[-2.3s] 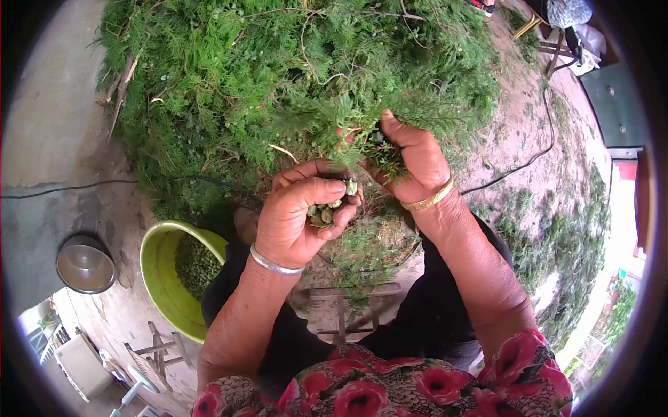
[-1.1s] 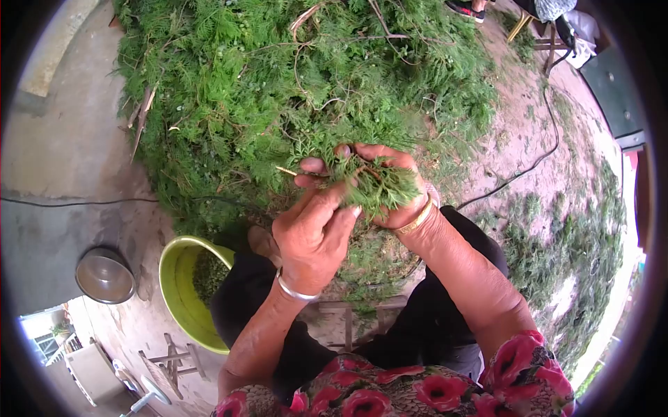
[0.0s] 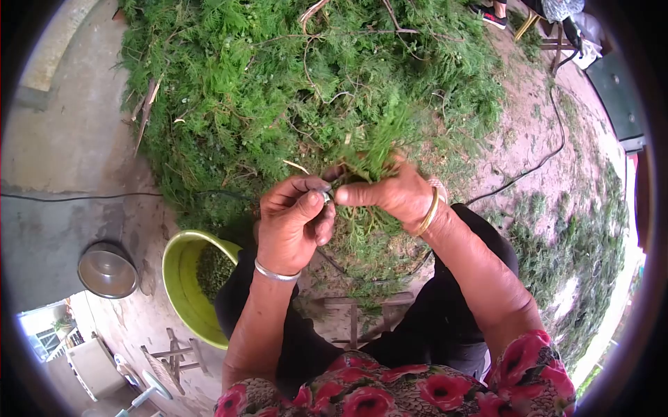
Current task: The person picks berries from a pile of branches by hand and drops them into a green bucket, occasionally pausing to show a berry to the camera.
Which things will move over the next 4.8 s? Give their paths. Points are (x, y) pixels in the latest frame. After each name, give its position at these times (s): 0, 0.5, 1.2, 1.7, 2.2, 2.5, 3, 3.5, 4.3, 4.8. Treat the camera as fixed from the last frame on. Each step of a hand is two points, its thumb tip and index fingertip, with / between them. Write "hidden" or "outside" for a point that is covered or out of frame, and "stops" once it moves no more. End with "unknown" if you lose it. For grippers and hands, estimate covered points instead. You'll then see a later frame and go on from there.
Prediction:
green cypress sprig: (374, 158) (370, 160) (372, 162) (363, 170) (361, 170) (371, 157) (397, 200) (356, 186) (387, 269) hidden
left hand: (313, 193)/(320, 187) (316, 203)/(333, 200) (324, 196)/(330, 169) (320, 184)/(325, 172) (320, 186)/(320, 185) (323, 198)/(320, 195) (176, 276)/(165, 263) (311, 161)/(306, 155) (391, 291)/(394, 271) (332, 206)/(330, 205)
right hand: (336, 195)/(334, 176) (344, 208)/(336, 198) (339, 203)/(339, 178) (336, 201)/(326, 193) (333, 199)/(325, 195) (349, 202)/(346, 189) (385, 155)/(375, 175) (361, 166)/(349, 167) (422, 133)/(408, 144) (448, 148)/(422, 155)

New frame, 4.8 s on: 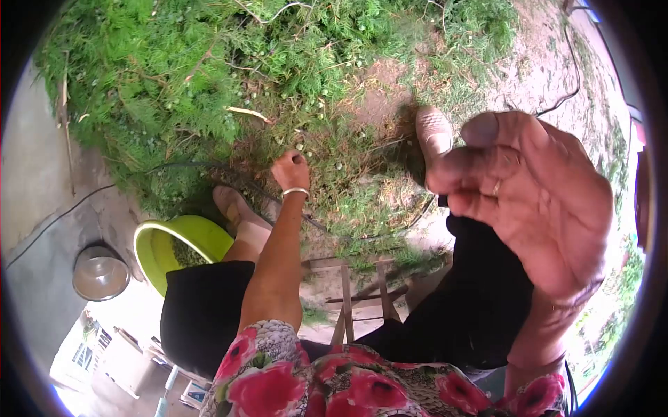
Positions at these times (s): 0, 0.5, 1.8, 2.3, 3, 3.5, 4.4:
handful of green berries: hidden hidden (285, 175) (311, 159) (330, 165) (329, 158) hidden
left hand: (300, 156)/(298, 155) (288, 156)/(287, 156) (280, 164)/(282, 165) (316, 163)/(312, 156) (332, 167)/(332, 166) (334, 162)/(332, 159) (351, 139)/(350, 134)
right hand: (525, 125)/(461, 128) (496, 129)/(437, 156) (502, 134)/(448, 169) (517, 148)/(472, 177) (504, 152)/(461, 183) (533, 143)/(490, 169) (562, 148)/(522, 175)

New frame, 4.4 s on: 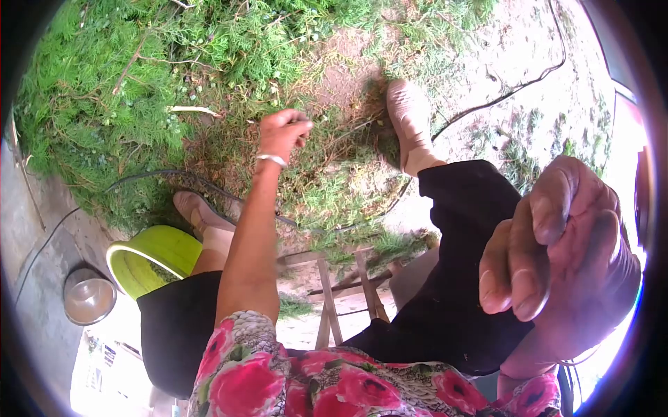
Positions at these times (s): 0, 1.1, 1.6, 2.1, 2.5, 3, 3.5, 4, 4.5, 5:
handful of green berries: hidden hidden hidden (365, 137) (179, 209) hidden hidden hidden hidden hidden
green cypress sprig: hidden hidden hidden hidden hidden hidden (271, 59) (273, 120) (171, 143) (135, 298)
left hand: (310, 126)/(309, 121) (355, 104)/(350, 105) (382, 121)/(382, 120) (363, 137)/(373, 130) (184, 184)/(186, 172) (140, 286)/(123, 271) (271, 97)/(262, 53) (268, 140)/(268, 119) (148, 162)/(141, 135) (118, 274)/(132, 242)
right hand: (614, 203)/(551, 229) (622, 164)/(601, 171) (623, 183)/(604, 192) (636, 185)/(612, 204) (632, 204)/(596, 227) (616, 213)/(543, 242) (576, 197)/(460, 240) (570, 190)/(481, 230) (581, 337)/(485, 277) outside/(302, 339)

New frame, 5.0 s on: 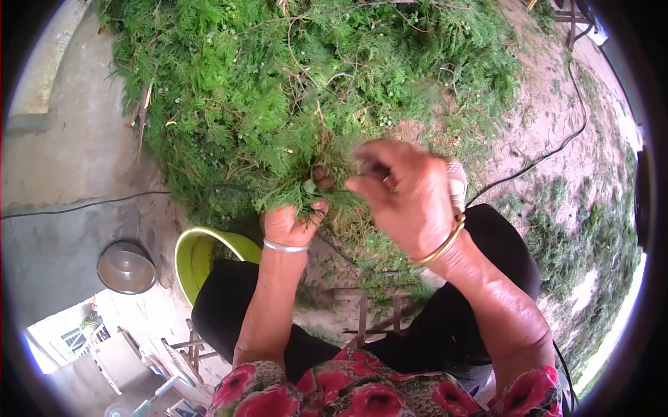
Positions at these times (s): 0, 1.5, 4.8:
green cypress sprig: (300, 179) (419, 255) hidden
left hand: (291, 173)/(308, 163) (418, 273)/(421, 265) (336, 174)/(326, 152)
right hand: (358, 177)/(374, 157) (413, 129)/(402, 141) (472, 175)/(460, 185)

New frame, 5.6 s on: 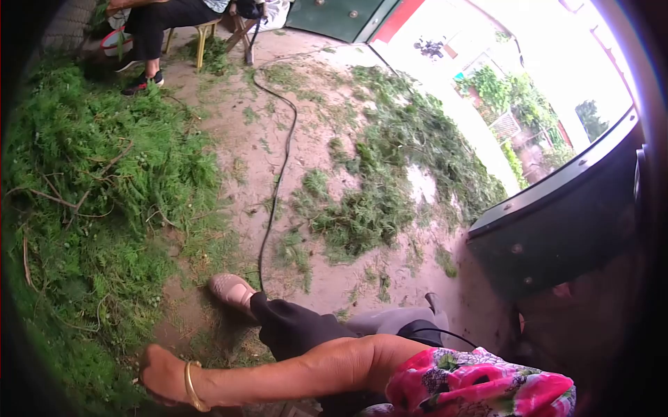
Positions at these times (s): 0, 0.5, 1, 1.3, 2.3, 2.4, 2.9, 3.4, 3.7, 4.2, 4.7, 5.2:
few green berries: hidden (160, 348) (155, 356) (159, 358) (163, 364) (164, 365) (165, 364) (164, 370) hidden hidden hidden hidden
left hand: (225, 403)/(222, 403) (218, 388)/(214, 388) (182, 360)/(178, 360) (182, 379)/(180, 377) (187, 378)/(187, 378) (191, 379)/(188, 380) (191, 358)/(191, 362) (177, 392)/(177, 388) (148, 370)/(151, 366) (133, 376)/(146, 358) (144, 397)/(141, 379) (144, 399)/(146, 385)
right hand: (140, 371)/(143, 381) (154, 351)/(153, 353) (143, 339)/(146, 349) (147, 342)/(154, 351) (149, 346)/(157, 356) (149, 346)/(157, 357) (151, 345)/(161, 357) (149, 350)/(163, 363) (155, 371)/(152, 367) (170, 393)/(168, 385) (154, 397)/(157, 392) (160, 400)/(161, 393)

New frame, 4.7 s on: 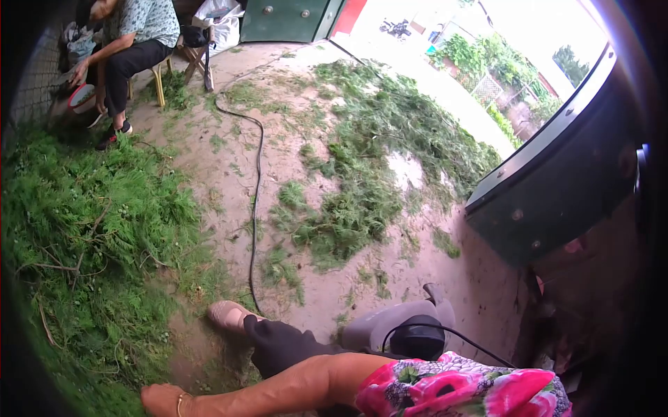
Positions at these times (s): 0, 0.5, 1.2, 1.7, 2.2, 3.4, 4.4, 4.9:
few green berries: hidden hidden (142, 378) (149, 393) (154, 399) (164, 398) (165, 401) (161, 396)
handful of green berries: hidden hidden hidden (206, 389) (213, 409) (207, 385) (207, 413) (187, 415)
left hand: outside/(157, 407) outside/(158, 410) outside/(234, 408) (209, 389)/(204, 388) (211, 402)/(211, 402) (209, 385)/(204, 386) (200, 407)/(199, 405) (193, 377)/(194, 378)
right hand: outside/(165, 414) outside/(168, 415) (133, 378)/(136, 380) (131, 382)/(145, 389) (140, 389)/(153, 398) (148, 385)/(165, 393) (145, 385)/(164, 395) (144, 381)/(158, 391)

